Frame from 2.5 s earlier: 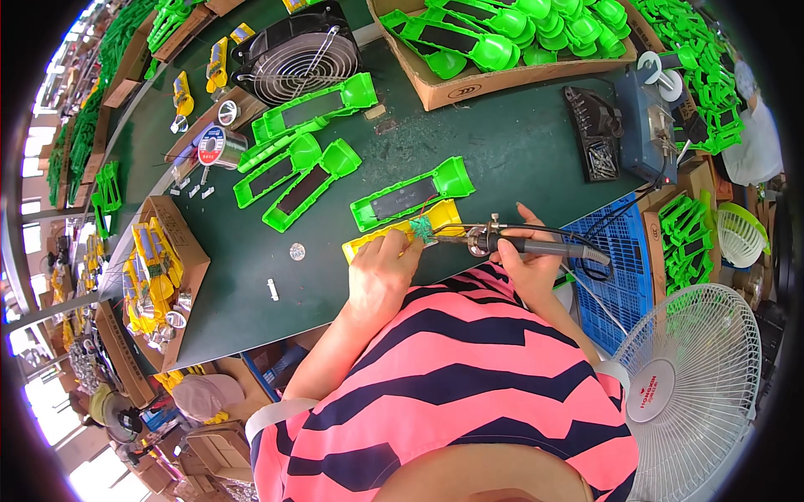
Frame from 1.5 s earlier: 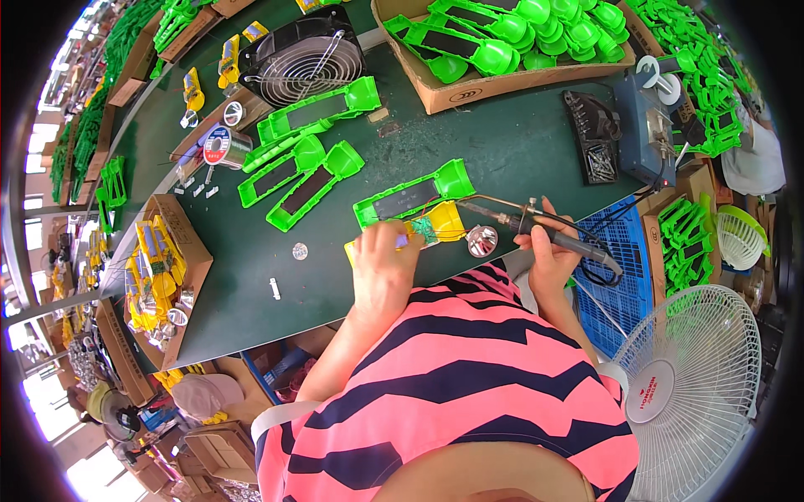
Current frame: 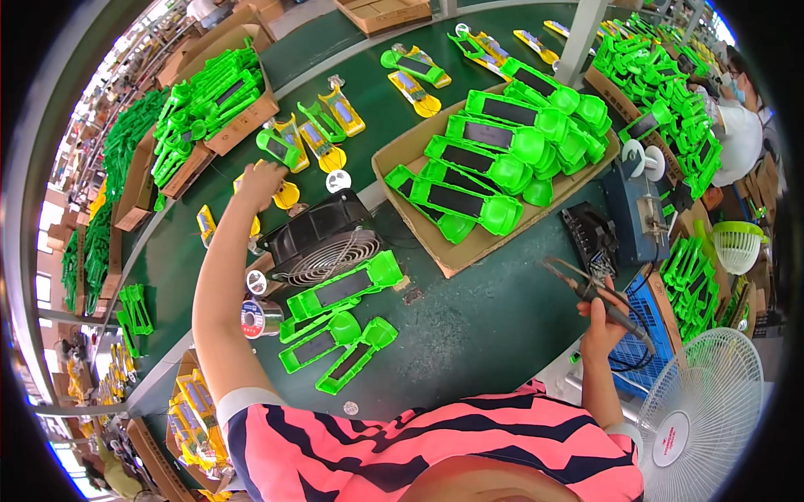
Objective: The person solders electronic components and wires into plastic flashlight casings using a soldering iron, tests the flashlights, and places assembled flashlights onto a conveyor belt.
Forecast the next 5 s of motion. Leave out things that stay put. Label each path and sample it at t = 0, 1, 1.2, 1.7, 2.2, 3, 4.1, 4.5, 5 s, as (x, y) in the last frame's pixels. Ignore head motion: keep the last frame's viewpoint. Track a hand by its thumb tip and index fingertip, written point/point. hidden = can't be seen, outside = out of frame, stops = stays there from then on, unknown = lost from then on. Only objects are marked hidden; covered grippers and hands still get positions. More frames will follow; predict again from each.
soldering iron: (595, 296) (553, 228) (554, 313) (501, 357) (498, 352) (491, 351) (518, 349) (517, 349) (490, 354)
green flashlight casing: (462, 203) (481, 244) (492, 319) (458, 369) (446, 372) (444, 372) (456, 368) (457, 369) (438, 373)
yellow flashlight casing with circuit board: (269, 188) (428, 405) (426, 405) (435, 413) stops
left hand: (274, 186)/(280, 172) (453, 402)/(451, 371) (458, 386)/(458, 371) (432, 380)/(430, 370) (416, 380)/(416, 379) (417, 379)/(420, 380) (414, 380)/(417, 378) (437, 414)/(444, 405) (450, 382)/(452, 374)
right hand: (596, 297)/(602, 285) (527, 234)/(521, 205) (538, 318)/(545, 293) (495, 365)/(495, 343) (492, 354)/(491, 347) (484, 355)/(483, 351) (505, 369)/(511, 340) (505, 368)/(512, 340) (486, 373)/(489, 348)

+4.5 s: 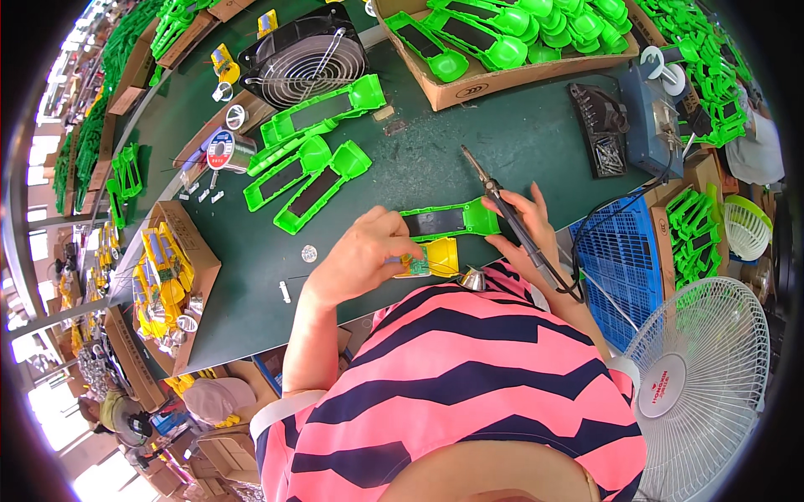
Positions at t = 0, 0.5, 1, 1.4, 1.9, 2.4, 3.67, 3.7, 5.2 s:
soldering iron: (509, 213) (478, 210) (525, 203) (506, 195) (525, 210) (451, 233) (516, 257) stops
green flashlight casing: (437, 222) (415, 221) (407, 223) (407, 224) (408, 224) (407, 220) (408, 204) stops
yellow flashlight casing with circuit board: (406, 260) (406, 260) (406, 260) (406, 260) (406, 260) (406, 260) hidden hidden (406, 241)
left hand: (406, 270)/(416, 257) (427, 236)/(431, 226) (416, 226)/(417, 227) (418, 225)/(417, 226) (417, 224)/(416, 226) (427, 238)/(420, 224) unknown
right hand: (492, 237)/(504, 198) (470, 237)/(476, 198) (507, 213)/(509, 200) (488, 203)/(489, 195) (506, 214)/(507, 203) (447, 274)/(452, 218) (494, 256)/(501, 246) (493, 256)/(500, 246) (500, 258)/(505, 246)

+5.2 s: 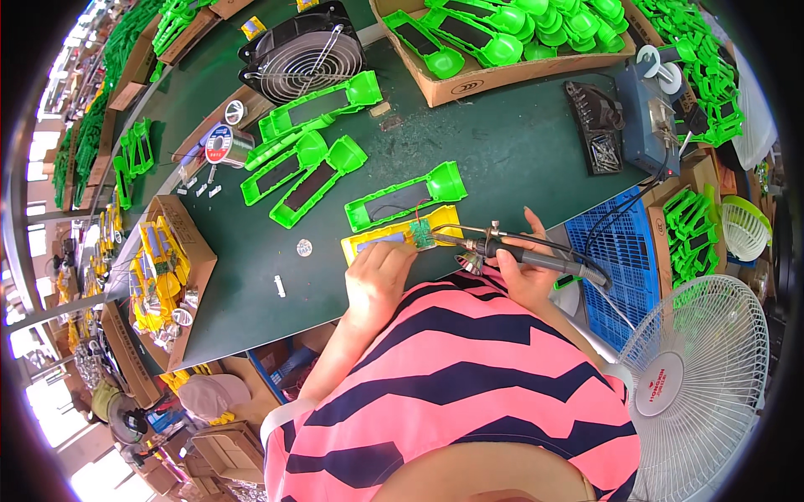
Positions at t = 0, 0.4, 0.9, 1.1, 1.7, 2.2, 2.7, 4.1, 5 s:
soldering iron: (518, 254) (521, 254) (517, 254) (514, 252) (530, 238) (555, 216) (582, 87) (593, 90) (505, 221)
green flashlight casing: (403, 200) (403, 200) (403, 200) (403, 200) (403, 200) (400, 195) (392, 197) (249, 20) (249, 20)
yellow flashlight casing with circuit board: (402, 236) (403, 233) (402, 232) (403, 232) (403, 233) (403, 235) (416, 217) (263, 16) (263, 16)
green flashlight casing: (471, 35) (471, 35) (471, 35) (471, 35) (471, 35) (471, 35) (471, 35) (494, 48) (439, 213)
yellow flashlight casing with circuit board: (253, 28) (253, 28) (253, 28) (253, 28) (253, 28) (253, 28) (253, 28) (389, 225) (406, 250)
left hand: (409, 258)/(412, 249) (409, 258)/(419, 244) (410, 255)/(417, 245) (410, 255)/(417, 244) (410, 256)/(416, 246) (348, 207)/(351, 191) (364, 236)/(335, 225) (436, 263)/(447, 224) (404, 227)/(405, 218)
right hand: (495, 254)/(501, 241) (498, 254)/(502, 242) (494, 253)/(499, 241) (492, 252)/(498, 241) (512, 239)/(517, 227) (552, 222)/(558, 205) (561, 80)/(566, 64) (569, 94)/(567, 72) (492, 234)/(496, 207)

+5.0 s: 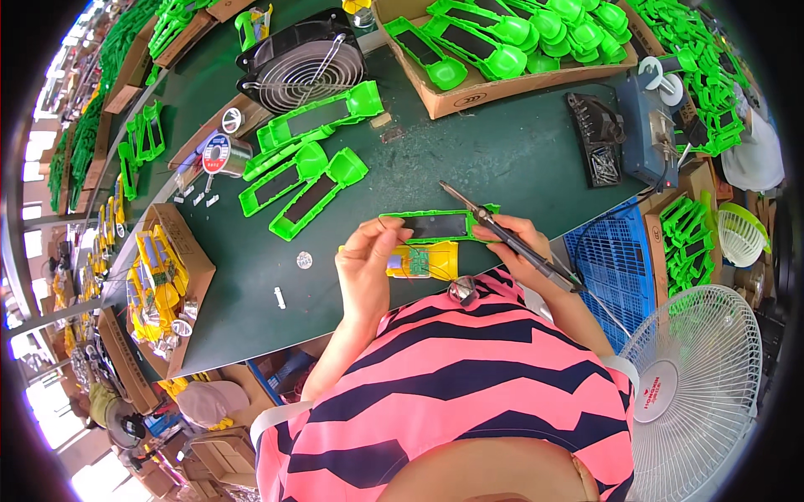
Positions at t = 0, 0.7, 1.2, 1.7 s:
soldering iron: (505, 235) (485, 216) (483, 218) (509, 222)
left hand: (406, 242)/(406, 232) (390, 232)/(391, 233) stops
right hand: (491, 247)/(497, 220) (472, 219)/(472, 212) (465, 224)/(465, 215) (494, 227)/(496, 212)

